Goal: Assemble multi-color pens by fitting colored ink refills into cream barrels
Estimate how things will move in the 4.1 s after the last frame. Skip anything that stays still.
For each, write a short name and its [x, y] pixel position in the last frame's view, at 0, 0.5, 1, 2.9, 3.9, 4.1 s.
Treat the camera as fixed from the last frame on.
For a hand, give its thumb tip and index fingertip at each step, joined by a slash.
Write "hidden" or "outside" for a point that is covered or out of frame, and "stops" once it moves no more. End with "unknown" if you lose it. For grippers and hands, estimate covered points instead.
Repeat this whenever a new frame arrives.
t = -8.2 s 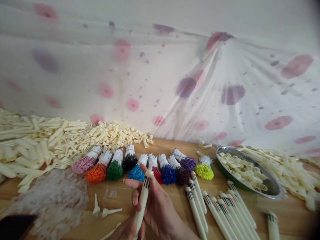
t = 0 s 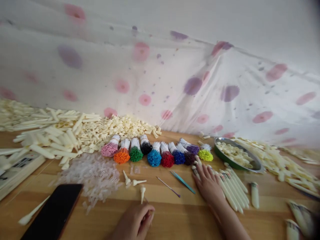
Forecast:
cream pen barrel: hidden hidden hidden [110, 194] [122, 205] [125, 208]
cream plunger with thin stem: [143, 193] [134, 200] [134, 200] hidden hidden hidden
left hand: [150, 215]/[155, 214] [127, 184]/[132, 177] [69, 154]/[73, 155] [117, 190]/[118, 189] unknown
right hand: [197, 173]/[199, 163] [199, 170]/[202, 162] [170, 179]/[166, 173] [89, 146]/[91, 140] [138, 196]/[135, 191] [136, 196]/[135, 193]

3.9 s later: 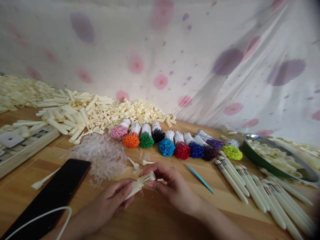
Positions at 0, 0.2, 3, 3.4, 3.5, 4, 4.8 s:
cream pen barrel: [128, 189] [131, 193] [134, 205] [140, 201] [143, 199] [143, 189] hidden
slotted cream pen top: [147, 178] [147, 179] [150, 184] [152, 187] [152, 186] stops
right hand: [146, 183]/[143, 177] [144, 183]/[143, 179] [151, 176]/[151, 186] [148, 167]/[157, 182] [148, 165]/[158, 180] [149, 166]/[158, 178] [147, 172]/[155, 182]

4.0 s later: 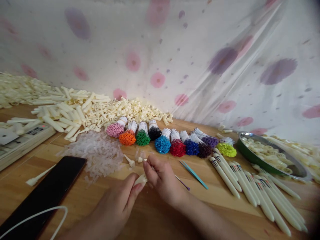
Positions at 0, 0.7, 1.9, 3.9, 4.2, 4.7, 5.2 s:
slotted cream pen top: [145, 178] [146, 179] [148, 174] [155, 168] [150, 173] stops
right hand: [144, 162]/[152, 174] [141, 168]/[149, 178] [144, 160]/[152, 173] [152, 170]/[151, 170] [150, 177]/[146, 173] [146, 177]/[149, 177] [145, 172]/[152, 174]

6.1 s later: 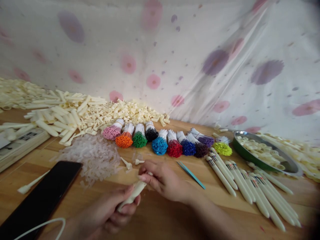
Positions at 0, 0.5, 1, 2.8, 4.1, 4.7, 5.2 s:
cream pen barrel: [130, 197] [128, 203] [134, 189] hidden hidden [134, 188] [134, 201]
slotted cream pen top: [144, 181] [146, 181] [145, 178] [143, 177] [143, 172] [143, 179] [144, 186]
left hand: [138, 185]/[138, 205] [137, 183]/[145, 206] [142, 191]/[137, 199] unknown
right hand: [139, 175]/[142, 180] [142, 170]/[152, 182] [140, 166]/[149, 176] [141, 166]/[144, 175] [142, 163]/[143, 173] [140, 164]/[148, 178] [139, 174]/[144, 182]

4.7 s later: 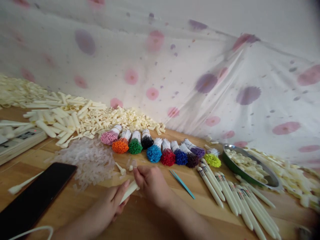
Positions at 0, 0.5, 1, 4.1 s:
cream pen barrel: [127, 193] [127, 205] [130, 194] [108, 156]
slotted cream pen top: [137, 184] [137, 190] [137, 186] [110, 137]
left hand: [132, 181]/[126, 204] [133, 189]/[131, 215] [131, 190]/[129, 204] [111, 135]/[115, 137]
right hand: [135, 169]/[141, 183] [134, 179]/[138, 188] [135, 171]/[141, 185] unknown

